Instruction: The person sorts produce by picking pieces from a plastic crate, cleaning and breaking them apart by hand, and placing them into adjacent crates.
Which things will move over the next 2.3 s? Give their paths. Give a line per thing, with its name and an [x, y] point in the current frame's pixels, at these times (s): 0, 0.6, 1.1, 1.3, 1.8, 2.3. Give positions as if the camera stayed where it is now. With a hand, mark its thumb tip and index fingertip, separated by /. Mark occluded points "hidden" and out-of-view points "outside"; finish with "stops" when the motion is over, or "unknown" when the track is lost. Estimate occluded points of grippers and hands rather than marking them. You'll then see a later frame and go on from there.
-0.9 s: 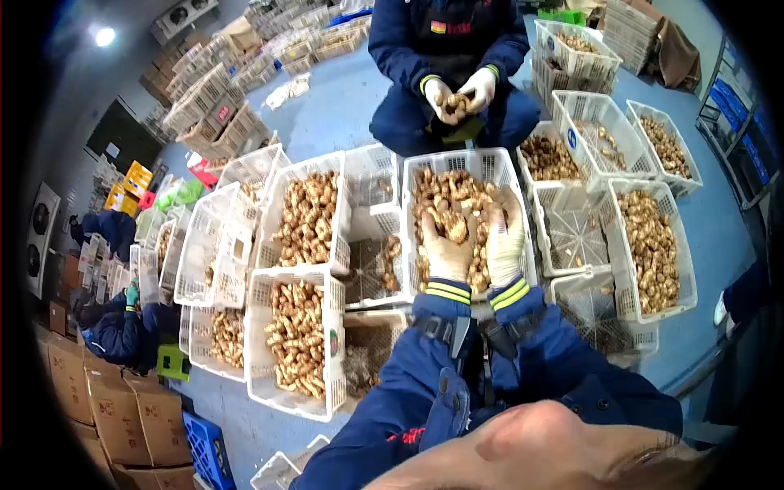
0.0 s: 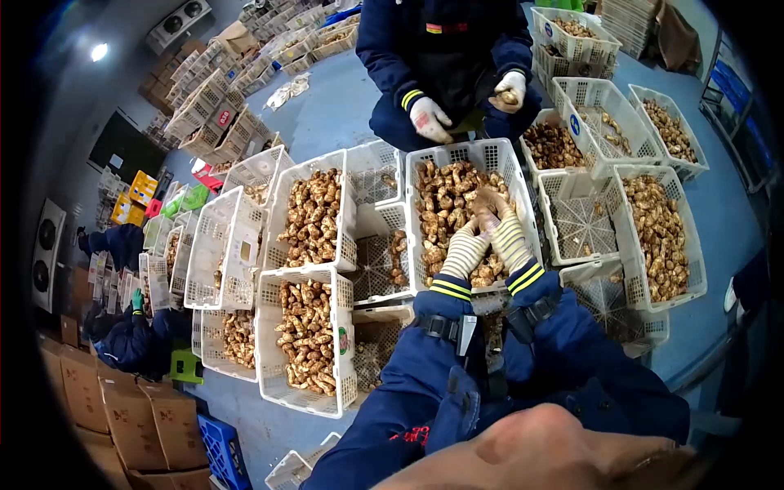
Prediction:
left hand: [490, 229]/[480, 222] [488, 234]/[484, 221] [489, 225]/[463, 220] stops
right hand: [477, 209]/[483, 189] [475, 210]/[477, 195] [496, 201]/[501, 186] [500, 208]/[508, 177] [497, 209]/[503, 176] [494, 209]/[501, 177]

